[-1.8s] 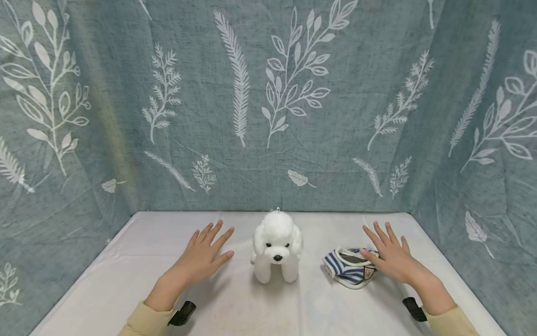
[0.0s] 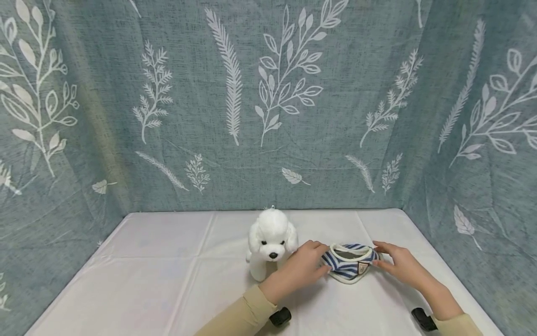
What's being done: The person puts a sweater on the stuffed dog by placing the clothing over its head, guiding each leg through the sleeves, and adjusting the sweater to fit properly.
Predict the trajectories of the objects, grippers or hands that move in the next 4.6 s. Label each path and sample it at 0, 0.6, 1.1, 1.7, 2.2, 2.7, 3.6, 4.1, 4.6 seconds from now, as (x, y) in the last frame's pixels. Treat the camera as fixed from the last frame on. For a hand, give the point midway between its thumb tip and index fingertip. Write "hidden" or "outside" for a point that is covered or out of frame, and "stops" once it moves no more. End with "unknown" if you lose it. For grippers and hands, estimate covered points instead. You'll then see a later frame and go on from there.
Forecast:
blue and white striped sweater: (350, 262) (349, 263) (351, 265) (351, 257) (326, 246) (294, 231) (274, 223) (273, 229) (273, 221)
left hand: (318, 255) (316, 253) (316, 253) (315, 245) (286, 232) (254, 216) (237, 205) (238, 218) (237, 209)
right hand: (358, 249) (358, 254) (361, 256) (362, 246) (342, 236) (318, 222) (289, 214) (288, 222) (287, 210)

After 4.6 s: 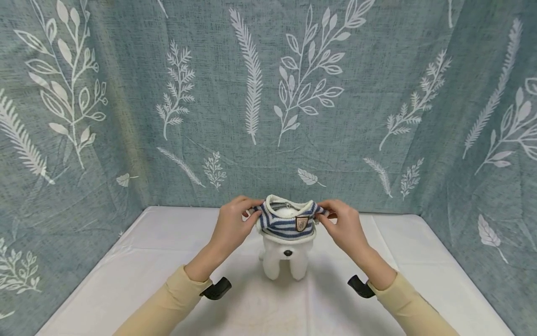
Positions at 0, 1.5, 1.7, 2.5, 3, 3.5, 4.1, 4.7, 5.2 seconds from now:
blue and white striped sweater: (289, 221) (287, 230) (287, 229) (287, 229) (288, 231) (288, 242) (286, 250) stops
left hand: (254, 207) (243, 233) (248, 244) (257, 242) (254, 244) (245, 255) (246, 260) (244, 240) (255, 213)
right hand: (304, 211) (313, 232) (306, 241) (296, 246) (300, 250) (304, 256) (304, 260) (305, 249) (301, 213)

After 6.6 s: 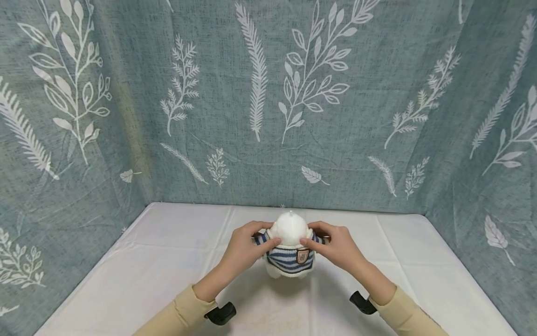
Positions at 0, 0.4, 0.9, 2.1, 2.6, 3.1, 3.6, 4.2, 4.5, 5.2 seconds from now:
left hand: (267, 230) (267, 236) (270, 239) (277, 214) (281, 215) stops
right hand: (291, 232) (290, 237) (290, 239) (308, 232) (290, 263) (281, 261) (281, 270) (280, 279) (280, 282) (280, 285)

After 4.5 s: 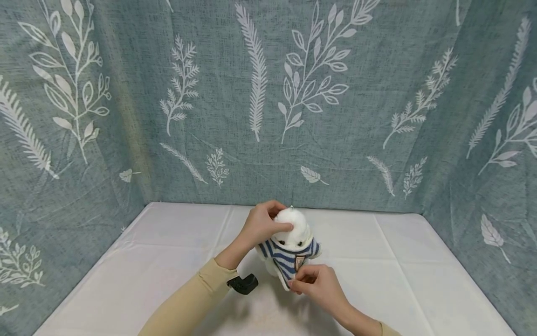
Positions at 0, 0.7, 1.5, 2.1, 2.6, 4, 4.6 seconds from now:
right hand: (279, 281) (279, 284) (280, 288) (281, 291) (281, 282) (300, 238) (302, 243)

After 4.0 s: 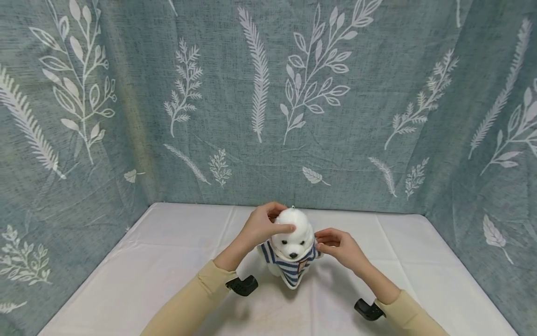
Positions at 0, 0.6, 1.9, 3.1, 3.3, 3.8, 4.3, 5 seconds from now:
left hand: (282, 217) (281, 218) (271, 215) (256, 244) (254, 244) (254, 245) (254, 241) (253, 239)
right hand: (302, 238) (304, 242) (299, 220) (284, 216) (284, 216) (285, 216) (303, 218) (306, 238)

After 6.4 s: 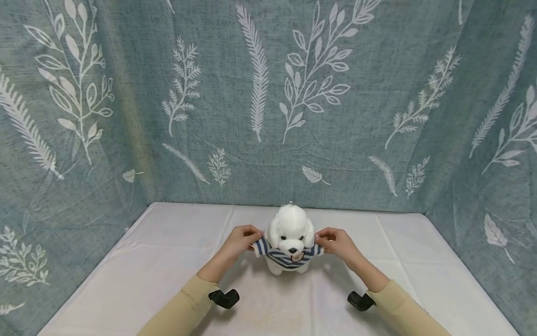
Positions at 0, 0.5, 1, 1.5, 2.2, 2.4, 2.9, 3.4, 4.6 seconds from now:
white stuffed dog: (290, 240) (290, 240) (291, 241) (296, 243) (299, 242) (294, 241) (288, 241) (291, 245) (303, 263)
blue and white striped sweater: (288, 259) (288, 259) (290, 260) (296, 260) (297, 256) (290, 254) (282, 247) (283, 246) (292, 243)
left hand: (254, 233) (252, 221) (268, 226) (272, 223) (270, 214) (272, 221) (263, 220) (261, 222) (272, 226)
right hand: (303, 235) (306, 224) (294, 227) (300, 223) (298, 219) (293, 219) (295, 230) (295, 234) (303, 242)

